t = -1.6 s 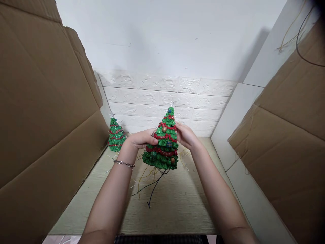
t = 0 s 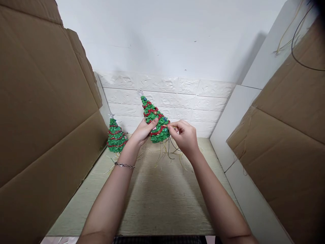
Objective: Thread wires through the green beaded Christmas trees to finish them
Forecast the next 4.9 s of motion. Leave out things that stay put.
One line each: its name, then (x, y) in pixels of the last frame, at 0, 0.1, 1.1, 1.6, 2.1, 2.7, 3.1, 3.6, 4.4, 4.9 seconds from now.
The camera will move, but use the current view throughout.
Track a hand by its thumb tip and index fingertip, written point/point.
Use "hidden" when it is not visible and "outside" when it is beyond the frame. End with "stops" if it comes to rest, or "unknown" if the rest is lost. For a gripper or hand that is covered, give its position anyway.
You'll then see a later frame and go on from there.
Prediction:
green beaded Christmas tree: (155, 121) (155, 122) (156, 122) (158, 123) (151, 119) (154, 121) (153, 118) (148, 117) (152, 120) (159, 123)
left hand: (160, 118)/(159, 117) (161, 119)/(159, 117) (166, 126)/(161, 118) (169, 126)/(162, 117) (157, 116)/(152, 113) (164, 121)/(157, 115) (164, 120)/(156, 113) (156, 116)/(150, 111) (161, 119)/(155, 114) (169, 127)/(163, 118)
right hand: (170, 126)/(166, 129) (170, 127)/(167, 129) (166, 131)/(161, 130) (168, 129)/(168, 111) (168, 128)/(168, 131) (168, 128)/(167, 129) (165, 131)/(167, 122) (172, 125)/(171, 128) (171, 127)/(169, 128) (167, 128)/(166, 131)

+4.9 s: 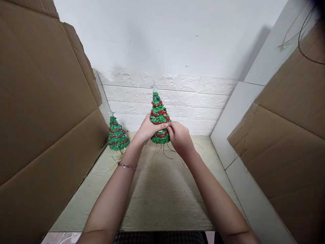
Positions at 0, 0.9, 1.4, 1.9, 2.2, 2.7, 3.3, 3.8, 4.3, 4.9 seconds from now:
green beaded Christmas tree: (159, 121) (160, 122) (159, 122) (154, 120) (156, 122) (151, 123) (147, 119) (153, 122) (150, 121) (150, 121)
thin yellow wire: hidden hidden hidden hidden hidden hidden (184, 158) (186, 123) (190, 148) (171, 129)
left hand: (170, 125)/(163, 116) (168, 127)/(164, 118) (164, 122)/(162, 117) (155, 118)/(154, 117) (156, 120)/(156, 114) (156, 118)/(155, 118) (150, 113)/(149, 114) (159, 119)/(155, 115) stops
right hand: (168, 126)/(166, 129) (166, 126)/(166, 129) (173, 122)/(176, 130) (170, 137)/(173, 132) (167, 141)/(175, 139) (166, 134)/(174, 136) (177, 145)/(175, 147) (184, 123)/(181, 123) (178, 124)/(171, 123) (169, 129)/(166, 131)

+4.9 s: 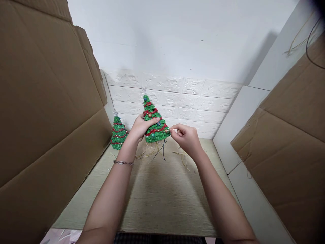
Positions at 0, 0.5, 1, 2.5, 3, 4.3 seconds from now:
right hand: (172, 131)/(168, 132) (171, 132)/(169, 134) (171, 132)/(169, 134) (174, 131)/(174, 134) (171, 139)/(171, 131) (179, 137)/(175, 136)

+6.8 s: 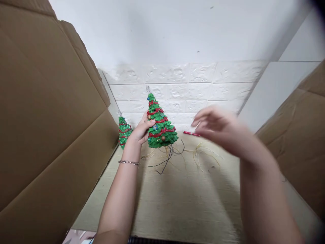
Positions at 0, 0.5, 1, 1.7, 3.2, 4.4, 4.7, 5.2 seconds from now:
green beaded Christmas tree: (159, 124) (160, 122) (163, 123) (161, 117) (177, 139) (166, 128) (168, 131) (175, 140)
thin yellow wire: hidden hidden hidden hidden hidden (216, 135) (206, 139) (202, 146)
left hand: (157, 122)/(156, 112) (157, 119)/(155, 108) (165, 117)/(160, 108) (170, 116)/(155, 100) (185, 129)/(183, 131) (173, 119)/(169, 124) (171, 121)/(170, 126) (179, 130)/(183, 130)

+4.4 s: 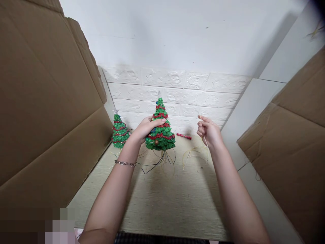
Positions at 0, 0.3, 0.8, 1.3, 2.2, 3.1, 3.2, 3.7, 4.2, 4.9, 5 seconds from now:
green beaded Christmas tree: (160, 127) (161, 131) (167, 139) (162, 131) (162, 128) (162, 127) (162, 127) (163, 128) (160, 126) (159, 123) (155, 121)
thin yellow wire: (205, 138) (196, 141) (192, 146) (192, 144) (176, 132) (172, 132) (173, 132) (172, 131) (170, 133) (171, 134) (170, 131)
left hand: (167, 120)/(164, 124) (165, 121)/(164, 126) (172, 130)/(176, 131) (170, 124)/(167, 126) (171, 123)/(167, 122) (169, 126)/(163, 120) (170, 126)/(163, 120) (170, 126)/(166, 122) (169, 122)/(161, 120) (166, 119)/(158, 116) (162, 116)/(154, 114)
right hand: (199, 121)/(200, 117) (186, 123)/(185, 126) (178, 129)/(176, 130) (185, 124)/(184, 126) (172, 132)/(172, 135) (171, 133)/(171, 136) (171, 133)/(171, 137) (171, 132)/(170, 136) (170, 134)/(165, 136) (170, 135)/(170, 127) (169, 135)/(171, 127)

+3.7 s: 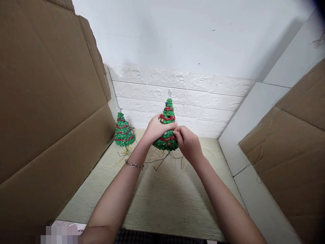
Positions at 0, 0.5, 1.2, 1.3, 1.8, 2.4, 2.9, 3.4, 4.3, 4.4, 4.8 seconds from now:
green beaded Christmas tree: (167, 127) (164, 125) (163, 123) (159, 121) (162, 122) (163, 122) (160, 120) (166, 124) stops
thin yellow wire: (176, 131) (174, 133) (175, 134) (174, 131) (182, 128) (178, 131) (180, 128) (177, 130) (178, 130) (177, 132) (179, 129)
left hand: (174, 126)/(170, 121) (173, 121)/(165, 120) (171, 119)/(162, 115) (167, 116)/(159, 113) (170, 118)/(160, 115) (171, 118)/(163, 115) (168, 117)/(158, 112) (175, 122)/(163, 113) (174, 121)/(164, 119) (173, 121)/(164, 118) (171, 122)/(163, 117)
right hand: (175, 131)/(174, 135) (174, 134)/(169, 136) (174, 134)/(174, 126) (173, 135)/(175, 127) (179, 129)/(177, 128) (173, 133)/(173, 127) (181, 130)/(177, 132) (177, 135)/(177, 135) (176, 129)/(175, 130) (175, 131)/(172, 133) (177, 129)/(176, 131)

